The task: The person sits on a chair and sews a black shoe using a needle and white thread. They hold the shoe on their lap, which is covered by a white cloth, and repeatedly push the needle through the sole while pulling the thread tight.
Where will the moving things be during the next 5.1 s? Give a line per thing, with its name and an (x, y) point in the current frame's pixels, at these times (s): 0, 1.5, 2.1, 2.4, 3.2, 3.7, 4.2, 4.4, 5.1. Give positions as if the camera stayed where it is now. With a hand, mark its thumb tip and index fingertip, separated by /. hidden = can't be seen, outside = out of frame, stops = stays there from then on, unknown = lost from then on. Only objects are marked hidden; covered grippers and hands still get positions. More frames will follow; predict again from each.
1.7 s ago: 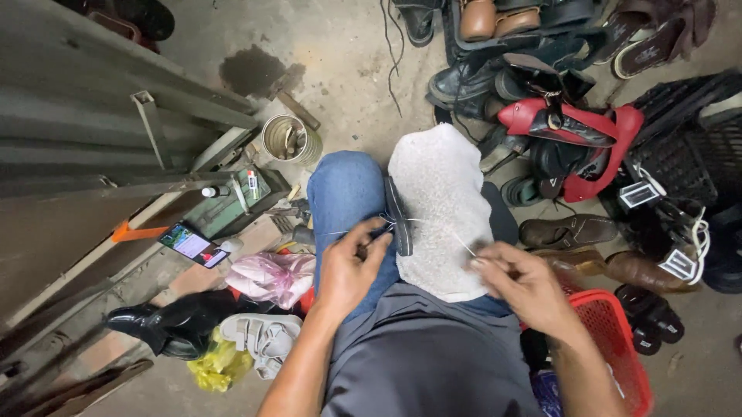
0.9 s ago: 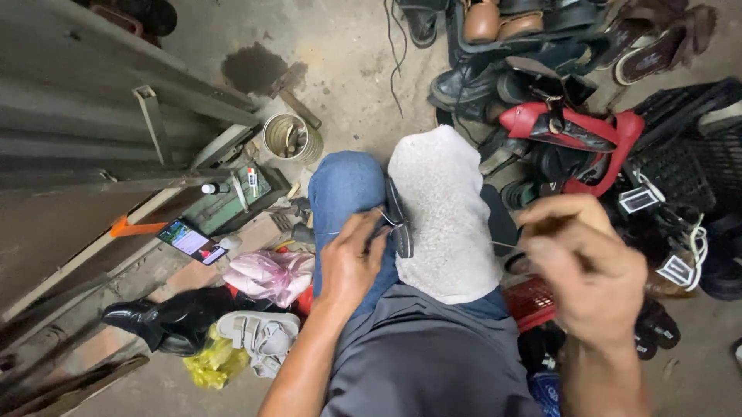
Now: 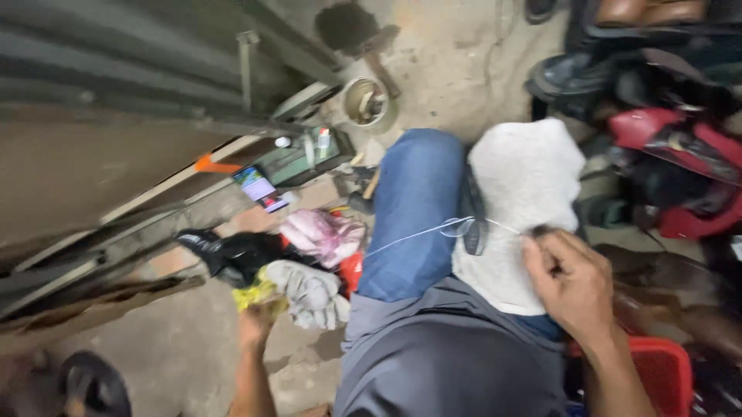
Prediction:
black leather shoe piece with white stitching: (473, 211) (490, 192) (511, 193) (510, 195) (501, 195) (480, 199) (470, 200) (470, 199) (464, 202)
sewing awl needle: hidden (496, 221) (547, 211) (549, 212) (516, 215) (488, 210) (460, 205) (461, 204) (380, 214)
white thread: (441, 228) (402, 224) (451, 209) (451, 211) (408, 216) hidden hidden hidden (432, 208)
left hand: (273, 305)/(271, 311) (489, 237)/(502, 216) (524, 228)/(546, 219) (527, 226)/(549, 217) (492, 230)/(510, 225) (460, 212)/(480, 211) (449, 216)/(453, 214) (461, 211)/(458, 206) (414, 222)/(377, 226)
right hand: (527, 244)/(532, 262) (510, 234)/(533, 255) (552, 226)/(557, 242) (550, 227)/(553, 243) (517, 224)/(540, 247) (474, 223)/(497, 232) (493, 214)/(494, 193) (508, 238)/(499, 234) (492, 222)/(493, 204)

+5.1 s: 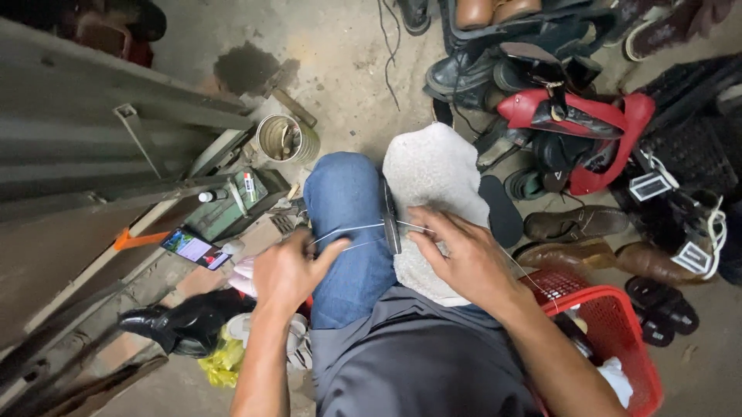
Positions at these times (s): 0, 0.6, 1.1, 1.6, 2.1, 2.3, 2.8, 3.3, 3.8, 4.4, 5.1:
black leather shoe piece with white stitching: (391, 215) (391, 215) (399, 211) (426, 222) (429, 219) (428, 217) (417, 220) (408, 220) (421, 214) stops
sewing awl needle: (313, 243) (335, 251) (384, 252) (327, 267) (275, 280) (297, 277) (359, 268) (430, 259) (444, 252) (434, 214) (445, 213)
white thread: (359, 228) (399, 222) (320, 252) (320, 248) (353, 245) (344, 254) (366, 233) (328, 259) (337, 249) (338, 248) (345, 244)
left hand: (348, 244)/(314, 254) (356, 250)/(347, 265) (397, 257)/(393, 260) (411, 217)/(414, 213) (280, 297)/(274, 303) (199, 313)/(200, 328) (314, 246)/(309, 232) (424, 238)/(431, 249) (436, 232)/(438, 243) (426, 231)/(432, 209) (427, 243)/(444, 221)
right hand: (413, 232)/(410, 215) (417, 263)/(416, 245) (410, 240)/(415, 210) (441, 236)/(447, 245) (459, 233)/(467, 235) (462, 230)/(464, 228) (450, 235)/(455, 235) (559, 186)/(560, 206) (455, 250)/(468, 216) (455, 235)/(464, 232) (457, 233)/(463, 233)

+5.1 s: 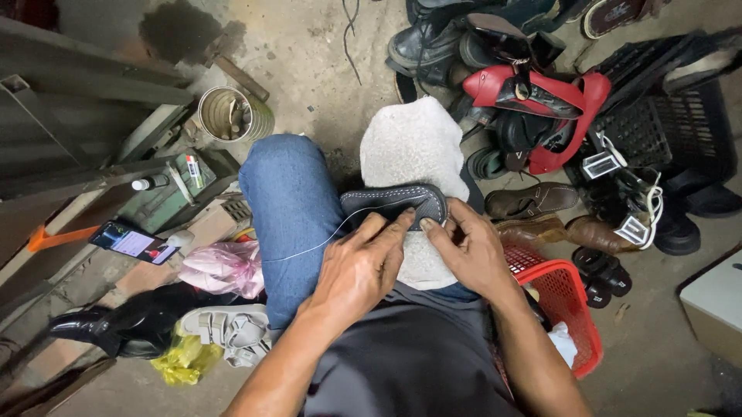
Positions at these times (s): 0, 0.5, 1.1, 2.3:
black leather shoe piece with white stitching: (393, 205) (382, 207) (363, 212) (366, 214)
white thread: (307, 249) hidden hidden (380, 208)
left hand: (396, 241)/(413, 217) (355, 219)/(379, 210) (332, 219)/(353, 206) (360, 219)/(350, 208)
right hand: (427, 226)/(432, 225) (386, 224)/(401, 221) (412, 192)/(413, 167) (390, 218)/(379, 194)

